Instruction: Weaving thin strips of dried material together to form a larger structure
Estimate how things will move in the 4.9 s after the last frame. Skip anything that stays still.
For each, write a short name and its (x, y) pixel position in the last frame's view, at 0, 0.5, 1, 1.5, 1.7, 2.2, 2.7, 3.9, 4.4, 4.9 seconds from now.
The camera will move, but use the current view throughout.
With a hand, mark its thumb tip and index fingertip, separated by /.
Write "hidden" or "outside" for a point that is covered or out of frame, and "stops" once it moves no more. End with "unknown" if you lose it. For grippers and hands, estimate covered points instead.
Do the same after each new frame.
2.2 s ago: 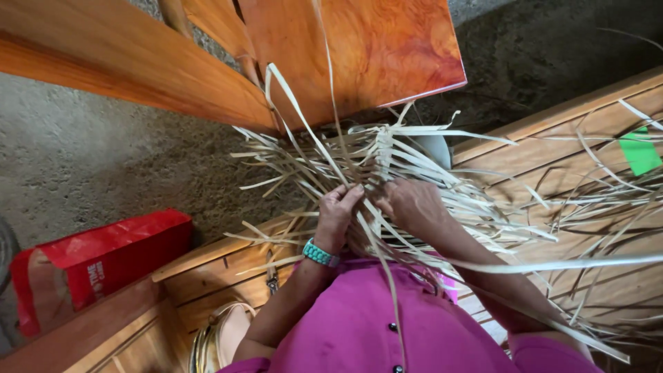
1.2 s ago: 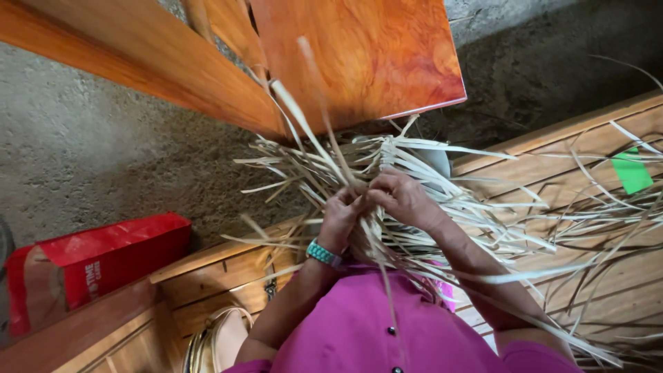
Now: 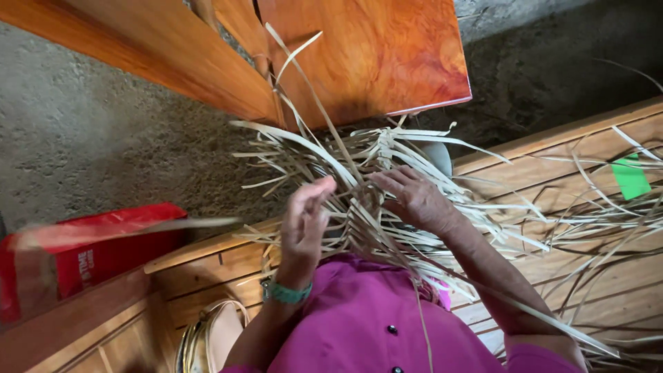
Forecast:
left hand: (327, 208)/(328, 186) (359, 201)/(360, 200) (351, 201)/(353, 203) (343, 198)/(344, 195) (340, 199)/(340, 197) (354, 201)/(354, 205) (355, 198)/(356, 203) (360, 199)/(367, 197) (366, 196)/(370, 193) (357, 187)/(364, 190)
right hand: (383, 205)/(374, 178) (381, 201)/(366, 180) (350, 190)/(355, 189) (362, 208)/(355, 177) (359, 190)/(359, 173) (365, 182)/(369, 182) (368, 204)/(357, 181) (374, 212)/(370, 212) (357, 186)/(360, 187) (369, 193)/(363, 191)

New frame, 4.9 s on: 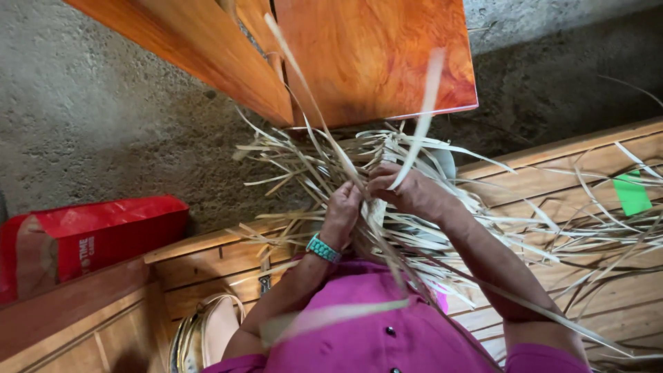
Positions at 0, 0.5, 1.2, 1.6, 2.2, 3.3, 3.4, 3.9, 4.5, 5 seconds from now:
woven piece of dried palm strips: (376, 201) (377, 203) (378, 200) (378, 199) (380, 188) (375, 199) stops
left hand: (361, 187)/(367, 190) (369, 192)/(368, 203) (375, 186)/(368, 184) (367, 191)/(364, 189) (347, 223)/(343, 206) (356, 193)/(361, 197) (358, 193)/(361, 200) (361, 192)/(361, 193) (358, 190)/(362, 189) (361, 189)/(366, 190)
right hand: (374, 193)/(367, 190) (365, 183)/(371, 182) (426, 246)/(428, 241) (373, 191)/(373, 186) (354, 209)/(341, 207) (384, 213)/(368, 183) (375, 209)/(362, 197) (361, 187)/(358, 178) (369, 196)/(372, 198) (367, 178)/(362, 177)

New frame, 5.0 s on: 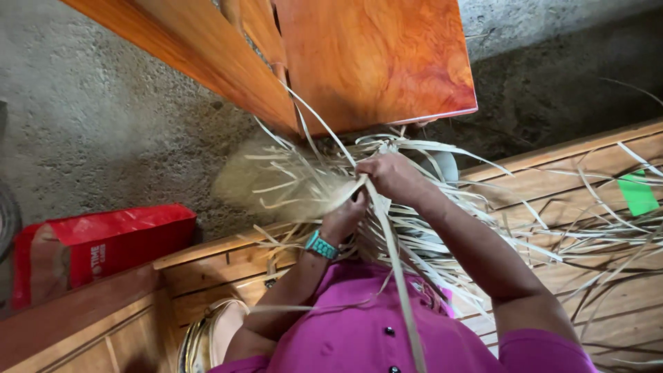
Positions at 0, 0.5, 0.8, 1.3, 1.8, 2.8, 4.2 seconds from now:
left hand: (363, 192)/(368, 193) (363, 187)/(367, 187) (366, 188)/(369, 194) (363, 184)/(364, 188) (372, 185)/(368, 186) (347, 212)/(347, 215) (352, 190)/(355, 192)
right hand: (369, 181)/(364, 180) (368, 182)/(369, 181) (377, 183)/(374, 188) (374, 189)/(376, 188) (394, 205)/(387, 197) (375, 208)/(371, 209) (351, 186)/(355, 187)

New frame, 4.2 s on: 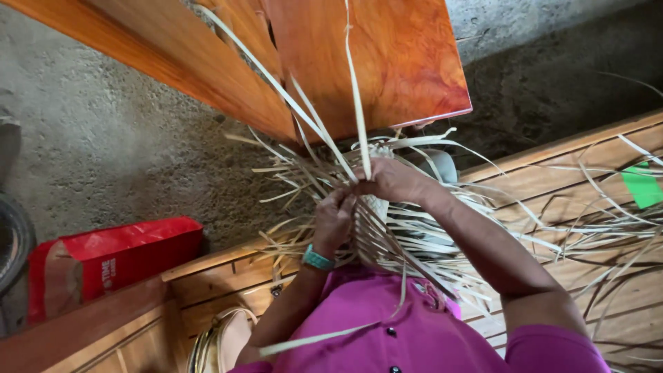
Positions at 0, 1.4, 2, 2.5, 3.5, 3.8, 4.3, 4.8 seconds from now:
left hand: (352, 196)/(355, 199) (359, 189)/(363, 188) (365, 189)/(369, 191) (368, 185)/(364, 183) (357, 185)/(358, 188) (341, 185)/(348, 185) (350, 183)/(342, 177) (347, 182)/(344, 186)
right hand: (350, 193)/(354, 193) (362, 186)/(360, 188) (361, 176)/(365, 181) (384, 209)/(378, 204) (320, 298)/(302, 302) (380, 182)/(382, 182) (385, 203)/(385, 189) (369, 204)/(356, 196)

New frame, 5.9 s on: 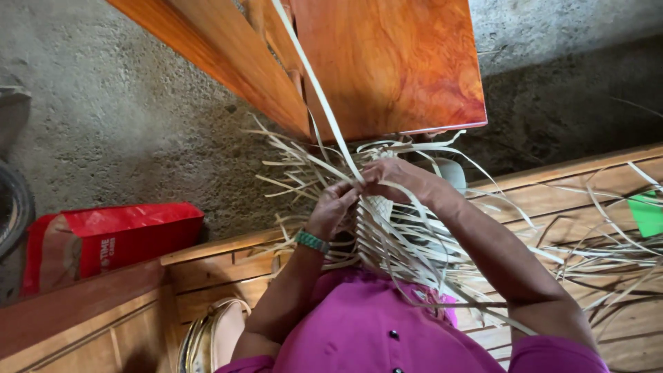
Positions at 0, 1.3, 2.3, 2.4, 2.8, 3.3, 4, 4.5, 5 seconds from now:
left hand: (358, 191)/(362, 189) (364, 182)/(366, 181) (363, 178)/(365, 180) (359, 181)/(361, 182) (364, 182)/(364, 193) (368, 186)/(366, 184) (311, 157)/(326, 159) (375, 182)/(375, 182) (381, 184)/(380, 185)
right hand: (365, 189)/(367, 196) (369, 174)/(366, 172) (384, 182)/(395, 184) (381, 186)/(393, 189) (383, 196)/(385, 194) (369, 220)/(355, 198) (395, 268)/(396, 272) (378, 177)/(376, 172) (382, 180)/(387, 178)

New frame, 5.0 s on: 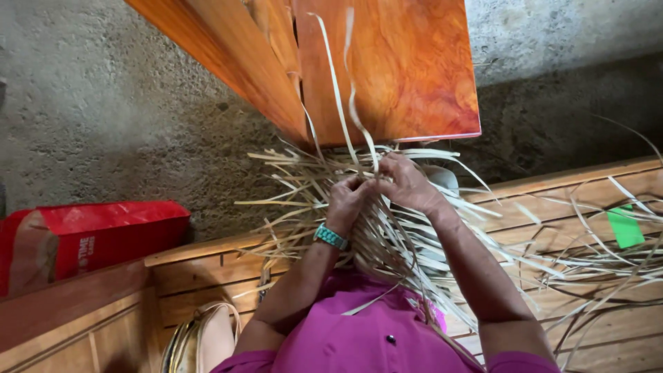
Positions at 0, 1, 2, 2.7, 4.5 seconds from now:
left hand: (373, 184)/(372, 185) (368, 234)/(368, 235) (364, 185)/(363, 186) (355, 180)/(361, 184) (358, 176)/(358, 179)
right hand: (374, 180)/(379, 178) (390, 171)/(399, 173) (394, 127)/(392, 116) (367, 192)/(372, 192) (367, 178)/(381, 180)

